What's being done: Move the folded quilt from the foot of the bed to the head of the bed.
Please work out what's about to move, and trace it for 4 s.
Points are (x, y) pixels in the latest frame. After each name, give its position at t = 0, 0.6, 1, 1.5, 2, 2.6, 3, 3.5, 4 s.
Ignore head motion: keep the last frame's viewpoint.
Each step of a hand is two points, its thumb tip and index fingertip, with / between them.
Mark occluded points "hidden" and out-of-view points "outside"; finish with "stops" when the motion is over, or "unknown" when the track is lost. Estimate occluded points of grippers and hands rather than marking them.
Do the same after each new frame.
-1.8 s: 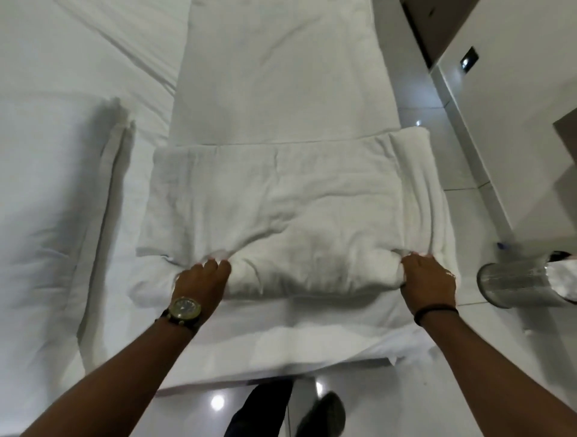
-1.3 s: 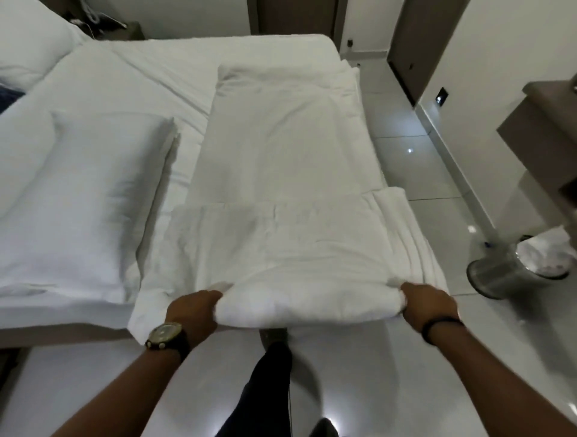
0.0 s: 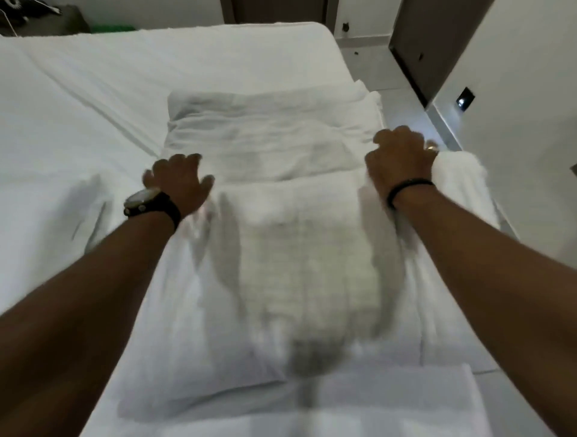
folded white quilt: (293, 243) (292, 237) (282, 232) (288, 249) (285, 381) outside (283, 362) (274, 254) (279, 259)
left hand: (211, 179)/(197, 161) (271, 298)/(246, 259) (266, 364)/(242, 296) (200, 357)/(218, 327) outside outside (145, 289)/(134, 271) (219, 249)/(209, 222) (245, 268)/(225, 229)
right hand: (380, 154)/(382, 145) (329, 274)/(342, 247) (406, 358)/(422, 315) (401, 333)/(382, 306) outside outside (437, 252)/(426, 247) (294, 246)/(312, 217) (385, 222)/(404, 193)

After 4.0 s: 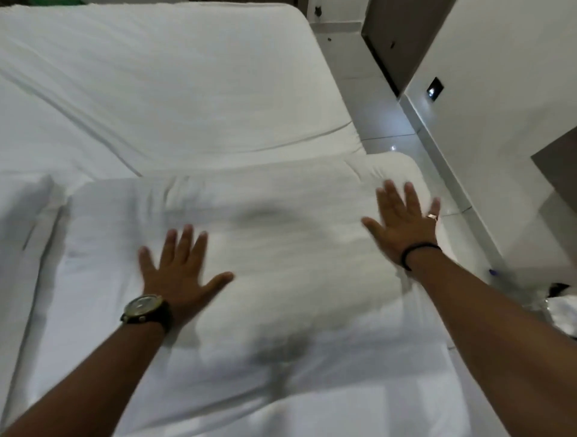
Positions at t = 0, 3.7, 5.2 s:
folded white quilt: (261, 261) (299, 315) hidden
left hand: (227, 273)/(202, 232) (203, 349)/(229, 342) unknown
right hand: (367, 217)/(384, 188) (380, 287)/(360, 287) unknown

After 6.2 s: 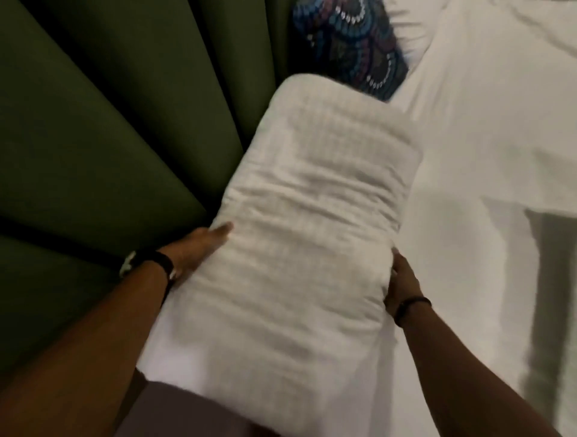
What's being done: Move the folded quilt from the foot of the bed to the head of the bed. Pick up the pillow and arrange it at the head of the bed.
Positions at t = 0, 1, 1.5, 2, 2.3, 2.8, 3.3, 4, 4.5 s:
folded white quilt: (293, 252) (277, 242) (282, 250) (276, 223) (276, 223) (276, 223) (276, 223) hidden hidden
white pillow: (571, 351) (571, 351) (571, 351) (571, 351) (571, 351) outside outside (268, 251) (263, 253)
left hand: (234, 216)/(231, 228) (327, 295)/(277, 243) (331, 302)/(282, 255) (486, 385)/(414, 318) outside outside outside (214, 171)/(197, 158) (259, 256)/(237, 202)
right hand: (386, 243)/(371, 244) (294, 197)/(291, 166) (359, 216)/(374, 187) outside outside outside outside (331, 249)/(352, 239) (288, 210)/(312, 159)

